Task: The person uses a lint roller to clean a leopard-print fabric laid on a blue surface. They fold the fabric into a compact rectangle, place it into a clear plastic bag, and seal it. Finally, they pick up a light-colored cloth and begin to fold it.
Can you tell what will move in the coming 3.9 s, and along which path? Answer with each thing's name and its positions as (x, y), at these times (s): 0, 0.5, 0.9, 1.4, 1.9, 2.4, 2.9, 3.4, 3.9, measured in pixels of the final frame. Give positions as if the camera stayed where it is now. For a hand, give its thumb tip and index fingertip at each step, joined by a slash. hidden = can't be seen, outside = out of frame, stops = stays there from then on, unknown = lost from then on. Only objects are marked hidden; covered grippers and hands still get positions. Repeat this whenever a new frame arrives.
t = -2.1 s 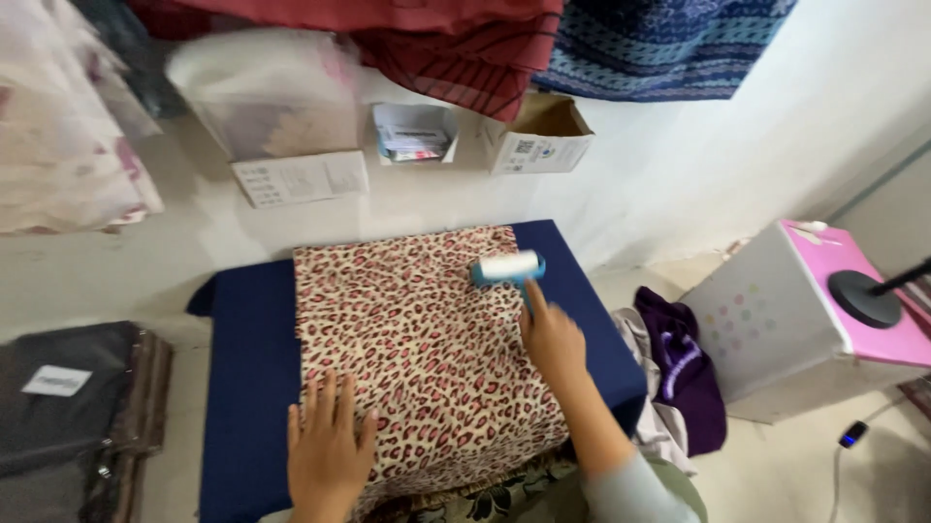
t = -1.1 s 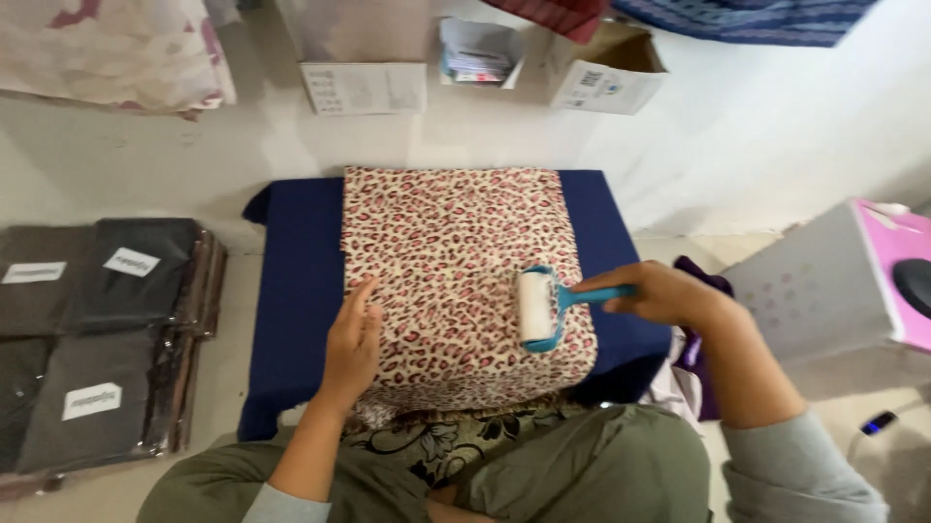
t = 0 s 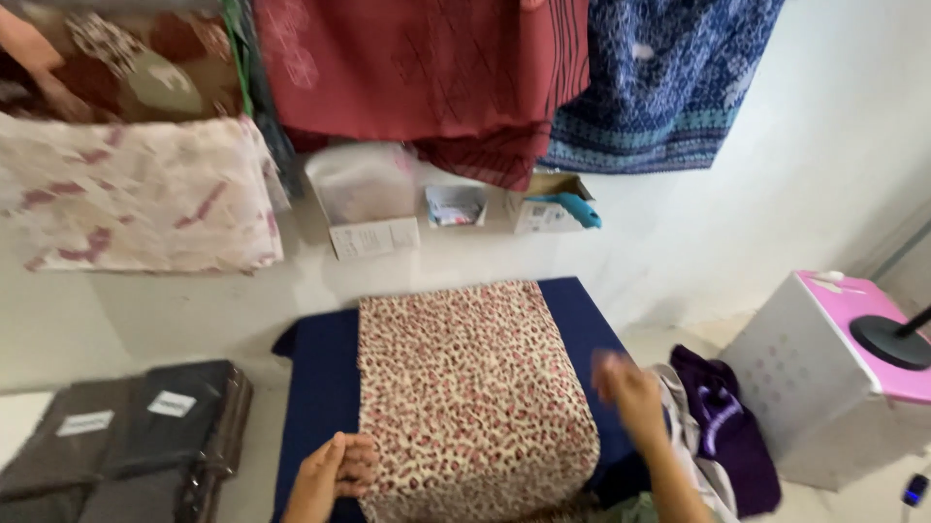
leopard-print fabric: (468, 395) (468, 396) (468, 405) (484, 429) (474, 313) (466, 351) (465, 365) stops
blue lint roller: (564, 205) (564, 205) (564, 205) (564, 205) (564, 205) (564, 205) (564, 205) (570, 172) (401, 362)
left hand: (341, 436)/(369, 446) (376, 510)/(357, 500) outside outside (364, 278)/(358, 276) (373, 381)/(367, 377) (367, 413)/(347, 390) (345, 407)/(338, 393) (328, 401)/(337, 385)
right hand: (611, 360)/(602, 382) (597, 450)/(596, 438) (574, 492)/(580, 483) (621, 479)/(612, 453) (595, 246)/(597, 248) (575, 340)/(578, 337) (598, 303)/(608, 304) (586, 211)/(589, 184) (412, 401)/(412, 369)

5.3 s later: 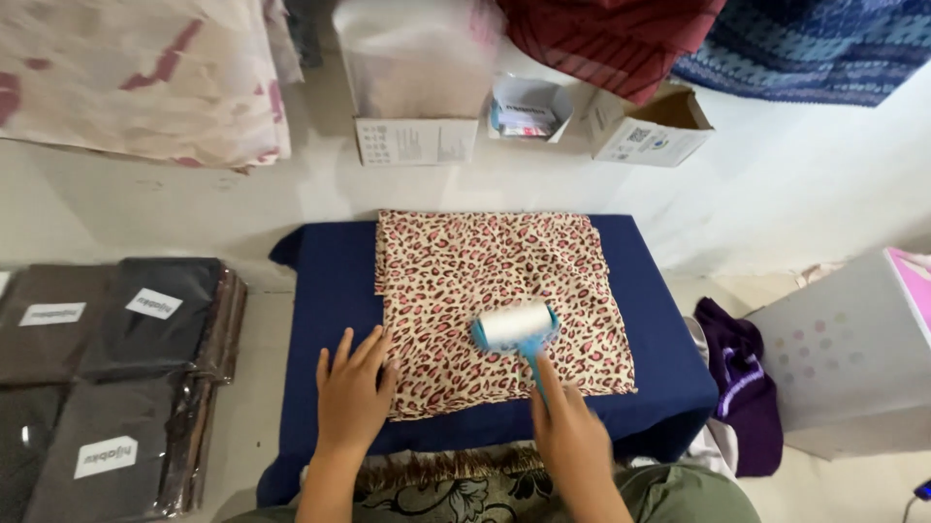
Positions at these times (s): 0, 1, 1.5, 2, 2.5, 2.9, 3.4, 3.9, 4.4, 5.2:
leopard-print fabric: (499, 305) (499, 305) (499, 305) (499, 305) (499, 305) (499, 305) (498, 295) (507, 316) (494, 331) (508, 346)
blue lint roller: (522, 338) (608, 379) (580, 247) (649, 401) (753, 121) (703, 127) stops
left hand: (397, 364)/(392, 333) (419, 373)/(417, 343) (419, 375)/(416, 344) (420, 374)/(419, 343) (382, 414)/(414, 389) (395, 397)/(411, 386) (396, 365)/(398, 357) (379, 382)/(384, 367) (393, 354)/(392, 341) (376, 397)/(394, 395)
right hand: (531, 398)/(538, 353) (617, 444)/(628, 395) (587, 280)/(595, 252) (659, 460)/(671, 415) (761, 184)/(777, 147) (729, 238)/(740, 208) (510, 403)/(513, 345) (659, 381)/(651, 366) (626, 356)/(594, 337) (673, 414)/(666, 402)

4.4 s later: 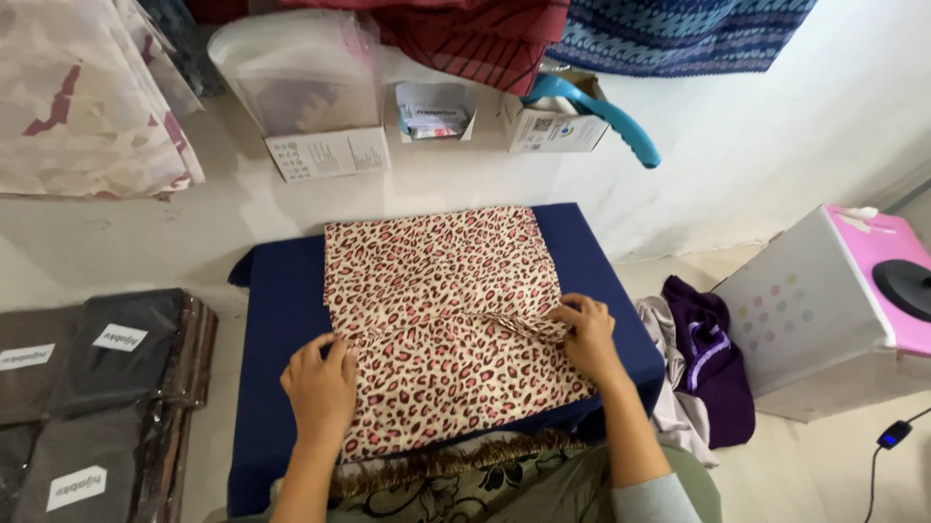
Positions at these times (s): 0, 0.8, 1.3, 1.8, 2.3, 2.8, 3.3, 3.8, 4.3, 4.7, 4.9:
leopard-print fabric: (454, 327) (455, 337) (442, 329) (452, 337) (452, 328) (447, 331) (444, 331) (445, 333) (455, 343) (461, 387) outside
left hand: (348, 355)/(348, 344) (319, 393)/(340, 391) (339, 341)/(339, 335) (327, 371)/(337, 383) (310, 237)/(310, 250) (344, 247)/(329, 254) (339, 257)/(328, 257) (339, 261)/(331, 254) (320, 262)/(321, 251) (213, 278)/(217, 270) outside
right hand: (580, 336)/(548, 322) (608, 382)/(596, 370) (552, 316)/(536, 300) (607, 369)/(584, 356) (543, 228)/(540, 220) (510, 230)/(516, 226) (519, 236)/(522, 231) (518, 242)/(526, 233) (545, 236)/(548, 229) (641, 256)/(640, 258) (809, 216)/(826, 217)

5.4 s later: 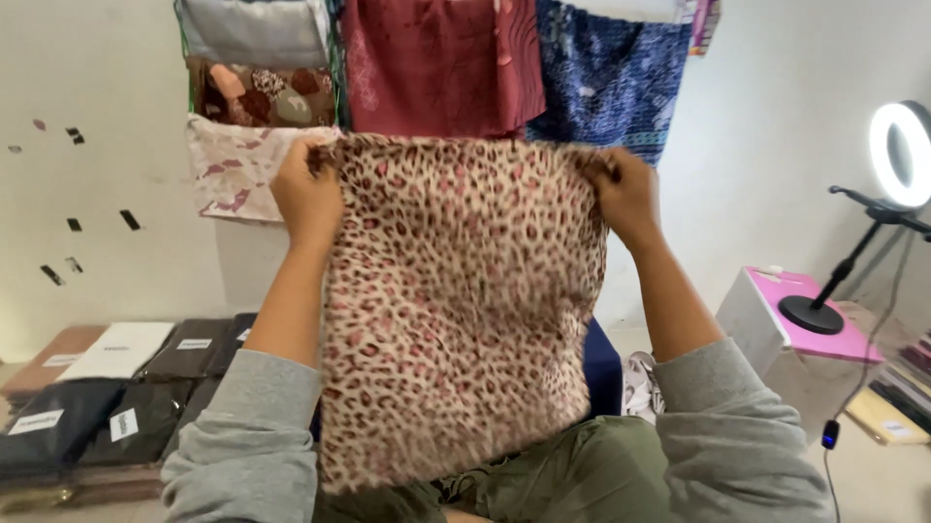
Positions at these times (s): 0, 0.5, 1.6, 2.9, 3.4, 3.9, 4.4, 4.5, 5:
leopard-print fabric: (458, 298) (456, 277) (458, 333) stops
blue lint roller: (547, 190) (547, 190) (547, 190) (530, 215) (399, 281) (457, 354) (438, 275) (445, 290) (490, 309)
left hand: (329, 156)/(327, 150) (365, 229)/(370, 216) (396, 294)/(394, 280) (367, 324)/(371, 317) (389, 343)/(388, 337) stops
right hand: (592, 166)/(598, 163) (552, 221)/(553, 220) (499, 286)/(510, 271) (534, 250)/(544, 237) (407, 297)/(404, 282) (464, 377)/(468, 351) (442, 292)/(445, 277) (452, 312)/(453, 295) (496, 332)/(497, 313)

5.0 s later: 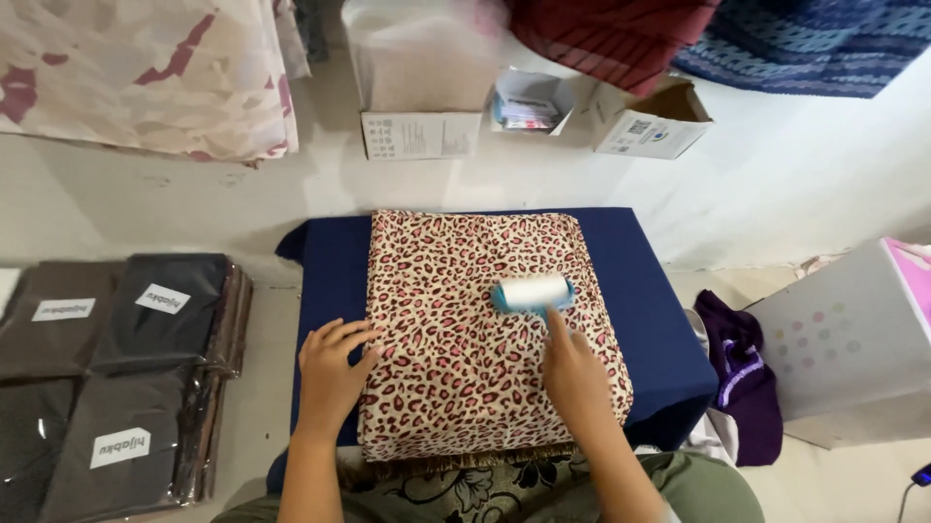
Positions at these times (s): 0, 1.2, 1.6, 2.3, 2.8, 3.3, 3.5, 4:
blue lint roller: (538, 302) (554, 218) (621, 348) (547, 349) (696, 169) (677, 126) stops
left hand: (380, 347)/(381, 336) (374, 347)/(375, 336) (371, 349)/(374, 334) (387, 356)/(385, 325) (386, 360)/(378, 325) (388, 344)/(382, 320) (383, 292)/(377, 277) (381, 232)/(366, 223)
right hand: (547, 343)/(549, 310) (563, 245)/(565, 219) (644, 390)/(639, 350) (595, 362)/(560, 342) (726, 234)/(723, 187) (755, 153)/(723, 144) (622, 236)/(621, 229) (556, 242)/(566, 230)

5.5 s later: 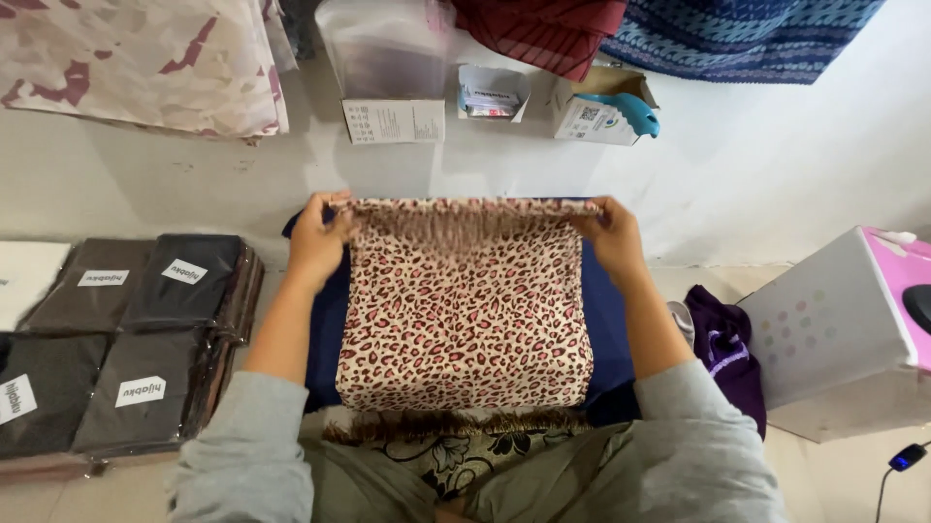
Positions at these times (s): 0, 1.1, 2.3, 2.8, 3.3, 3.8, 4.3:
leopard-print fabric: (465, 302) (465, 325) (465, 325) (465, 325) (463, 329) (464, 325) (468, 278)
left hand: (349, 216)/(347, 206) (445, 283)/(447, 259) (393, 285)/(377, 258) (393, 283)/(376, 257) (369, 272)/(354, 247) (354, 286)/(344, 272) (350, 197)/(330, 170)
right hand: (578, 221)/(583, 213) (459, 278)/(456, 253) (535, 280)/(551, 253) (535, 280)/(553, 254) (548, 278)/(575, 241) (584, 290)/(596, 272) (595, 207)/(614, 182)

